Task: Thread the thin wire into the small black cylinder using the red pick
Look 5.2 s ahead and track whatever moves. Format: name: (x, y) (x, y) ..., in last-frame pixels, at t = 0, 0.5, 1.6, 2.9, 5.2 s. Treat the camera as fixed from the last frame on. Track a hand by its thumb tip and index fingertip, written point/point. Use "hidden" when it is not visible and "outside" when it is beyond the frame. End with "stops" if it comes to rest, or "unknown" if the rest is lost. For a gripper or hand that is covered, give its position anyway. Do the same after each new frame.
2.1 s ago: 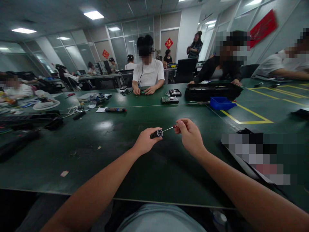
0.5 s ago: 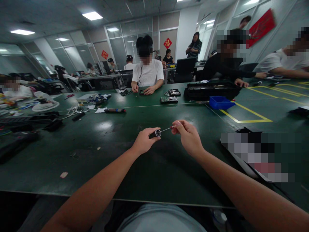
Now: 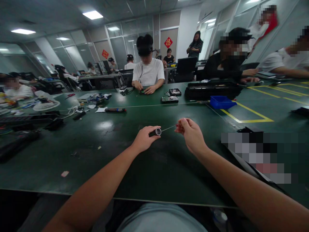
red-handled pick: (176, 126) (174, 126) (172, 129) (178, 120) (176, 124)
left hand: (159, 137)/(161, 127) (160, 138)/(162, 128) (159, 137)/(160, 128) (169, 138)/(165, 135) unknown
right hand: (181, 118)/(178, 122) (177, 121)/(174, 124) (175, 124)/(172, 123) (186, 117)/(183, 117) (181, 119)/(177, 120)

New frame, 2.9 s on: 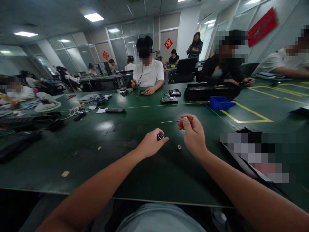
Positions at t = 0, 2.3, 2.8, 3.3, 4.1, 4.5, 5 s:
red-handled pick: (177, 121) (174, 124) (173, 126) (172, 128) (175, 133) (177, 128) (173, 128)
right hand: (184, 118)/(181, 118) (179, 120)/(176, 121) (178, 121)/(175, 122) (175, 122)/(173, 125) (175, 123)/(175, 130) (181, 121)/(178, 123) (177, 123)/(175, 124)

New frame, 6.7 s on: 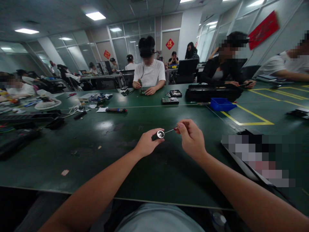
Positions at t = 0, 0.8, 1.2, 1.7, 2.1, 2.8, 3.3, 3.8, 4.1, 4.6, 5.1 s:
right hand: (180, 124)/(177, 126) (174, 125)/(176, 129) (176, 125)/(174, 129) (179, 120)/(177, 124) (181, 120)/(179, 123) (172, 126)/(174, 128) (173, 125)/(172, 128) (174, 125)/(171, 125) (174, 124)/(170, 125) (175, 125)/(173, 122) (176, 123)/(172, 126)

